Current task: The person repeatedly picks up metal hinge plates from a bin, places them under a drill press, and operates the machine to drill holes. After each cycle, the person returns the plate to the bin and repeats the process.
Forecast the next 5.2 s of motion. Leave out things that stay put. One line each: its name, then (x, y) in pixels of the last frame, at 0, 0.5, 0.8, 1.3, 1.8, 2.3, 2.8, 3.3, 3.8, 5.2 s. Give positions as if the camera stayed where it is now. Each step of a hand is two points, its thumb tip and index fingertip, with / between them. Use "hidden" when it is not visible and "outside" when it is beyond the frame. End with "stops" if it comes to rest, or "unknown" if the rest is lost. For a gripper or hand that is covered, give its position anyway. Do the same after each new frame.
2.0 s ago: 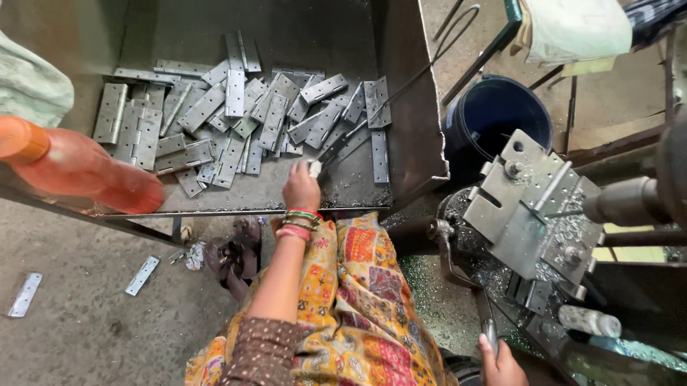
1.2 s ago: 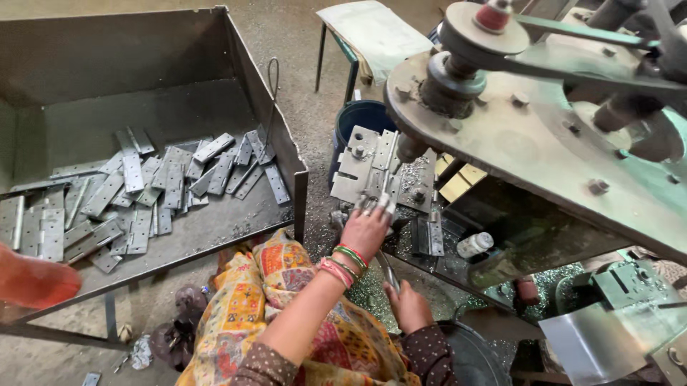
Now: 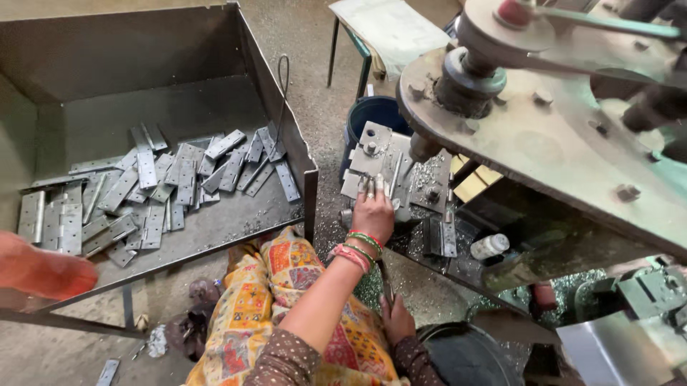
steel hinge plate: (395, 177) (400, 165) (400, 163) (401, 153) (395, 222) (370, 186) (393, 193) (394, 185) (396, 176) (403, 155)
metal drill press lever: (386, 285) (387, 284) (397, 280) (389, 285) (398, 278) (399, 278) (399, 279) (393, 284) (388, 286) (399, 273)
left hand: (385, 205)/(381, 197) (390, 192)/(388, 186) (386, 192)/(386, 189) (386, 181)/(384, 183) (390, 239)/(389, 231) (389, 200)/(388, 187) (391, 218)/(386, 207) (384, 212)/(383, 204) (387, 205)/(384, 198) (392, 190)/(389, 190)
right hand: (381, 299)/(390, 300) (385, 300)/(394, 301) (394, 295)/(401, 303) (387, 298)/(395, 301) (395, 289)/(408, 300) (397, 289)/(406, 303) (395, 293)/(407, 304) (391, 299)/(402, 302) (386, 299)/(392, 300) (402, 289)/(408, 305)

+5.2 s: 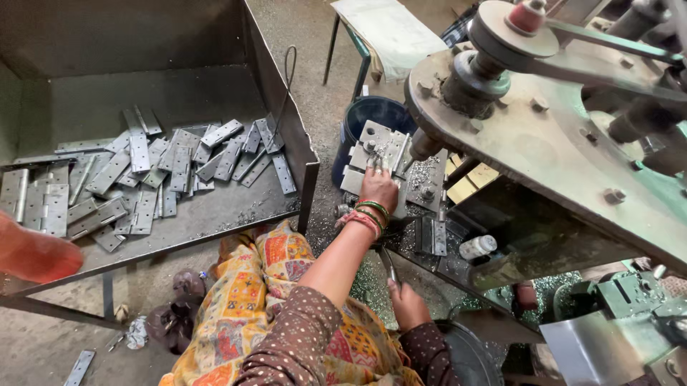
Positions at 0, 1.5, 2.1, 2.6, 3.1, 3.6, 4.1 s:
steel hinge plate: (229, 160) (224, 152) (246, 180) (396, 193) (393, 201) (392, 188) (392, 190)
metal drill press lever: (390, 268) (414, 270) (392, 271) (390, 272) (391, 272) (384, 280) (388, 275)
left hand: (388, 186)/(385, 187) (231, 165)/(225, 155) (237, 191)/(232, 189) (385, 218)/(383, 196) (387, 229)/(383, 217) (383, 208)/(382, 197) (381, 208)/(380, 201)
right hand: (392, 284)/(397, 300) (416, 281)/(418, 289) (395, 284)/(401, 297) (389, 282)/(399, 296) (389, 281)/(399, 295) (383, 289)/(390, 296) (385, 287)/(394, 298)

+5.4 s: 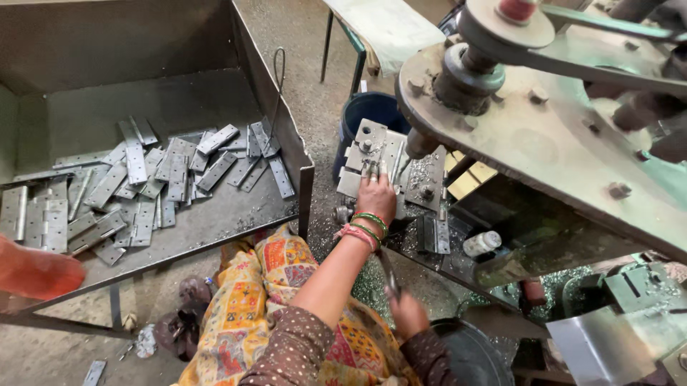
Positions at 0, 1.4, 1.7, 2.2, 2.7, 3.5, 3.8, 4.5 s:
steel hinge plate: (397, 164) (391, 220) (397, 184) (384, 192) (391, 186) (393, 171) (397, 161) (399, 150)
left hand: (387, 191)/(385, 187) (382, 238)/(384, 226) (409, 204)/(402, 198) (376, 209)/(370, 190) (384, 210)/(380, 202) (384, 202)/(380, 193) (388, 189)/(387, 183) (387, 184)/(385, 181)

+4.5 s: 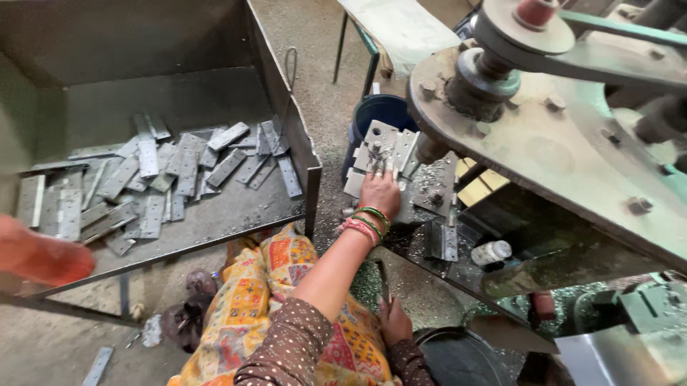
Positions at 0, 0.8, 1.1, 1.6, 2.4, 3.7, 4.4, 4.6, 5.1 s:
steel hinge plate: hidden hidden (194, 186) (228, 198) (379, 198) (394, 194) (396, 193) (398, 191) (397, 181)
metal drill press lever: (384, 285) (421, 269) (424, 270) (409, 281) (397, 282) (394, 290) (397, 280) (388, 289) (396, 281)
left hand: (393, 188)/(391, 185) (193, 176)/(181, 163) (197, 173)/(185, 169) (222, 212)/(212, 194) (362, 215)/(367, 202) (388, 216)/(384, 208) (388, 216)/(384, 209) (388, 215)/(385, 207) (389, 205)/(386, 202)
right hand: (382, 298)/(390, 301) (407, 279)/(419, 293) (411, 284)/(424, 297) (407, 295)/(420, 307) (394, 292)/(405, 301) (385, 301)/(399, 305) (388, 296)/(404, 304) (380, 299)/(393, 303) (388, 301)/(402, 310)

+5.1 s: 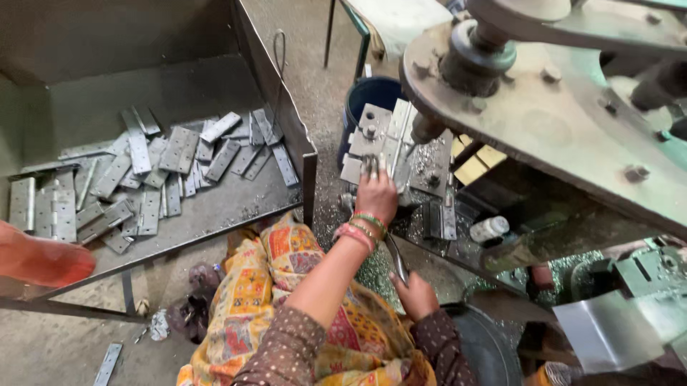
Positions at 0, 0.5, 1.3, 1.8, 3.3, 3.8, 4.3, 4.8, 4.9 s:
steel hinge plate: (395, 162) (398, 157) (401, 136) (401, 149) (395, 174) (395, 173) (396, 174) (392, 171) (395, 175)
metal drill press lever: (398, 261) (395, 267) (394, 268) (398, 262) (391, 269) (395, 266) (398, 258) (387, 269) (392, 266)
left hand: (388, 186)/(385, 184) (387, 187)/(384, 181) (389, 165)/(388, 162) (389, 186)/(384, 186) (388, 195)/(385, 187) (386, 195)/(383, 182) (387, 195)/(384, 182) (379, 190)/(378, 177) (381, 200)/(381, 186)
right hand: (391, 280)/(405, 288) (388, 280)/(401, 284) (387, 285)/(398, 288) (391, 280)/(406, 290) (383, 283)/(396, 284) (387, 281)/(399, 287) (391, 277)/(407, 283) (380, 283)/(390, 279) (385, 280)/(397, 283)

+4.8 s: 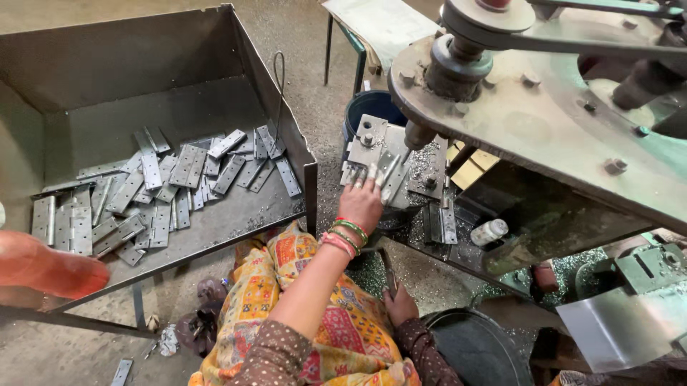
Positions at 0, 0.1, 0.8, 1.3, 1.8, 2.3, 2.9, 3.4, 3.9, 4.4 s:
steel hinge plate: (389, 177) (392, 181) (396, 161) (397, 153) (400, 144) (397, 138) stops
metal drill press lever: (390, 274) (395, 272) (401, 267) (396, 273) (392, 276) (402, 237) (402, 237) (402, 237) (402, 237) hidden
long looped wire tongs: (279, 107) (279, 107) (279, 107) (279, 107) (279, 107) (279, 107) (268, 100) (240, 45) (232, 199) (191, 163)
left hand: (377, 196)/(376, 183) (380, 204)/(379, 192) (386, 189)/(384, 186) (385, 187)/(385, 183) (386, 181)/(385, 180) (260, 213)/(260, 210) (236, 204)/(240, 199) (238, 205)/(246, 201) (253, 216)/(251, 213) (207, 195)/(196, 186)
right hand: (383, 288)/(393, 284) (388, 286)/(400, 288) (394, 285)/(409, 291) (391, 288)/(403, 291) (384, 287)/(394, 283) (360, 238)/(371, 216) (290, 65)/(300, 39) (286, 95)/(290, 92) (236, 247)/(226, 238) (305, 114)/(313, 97)

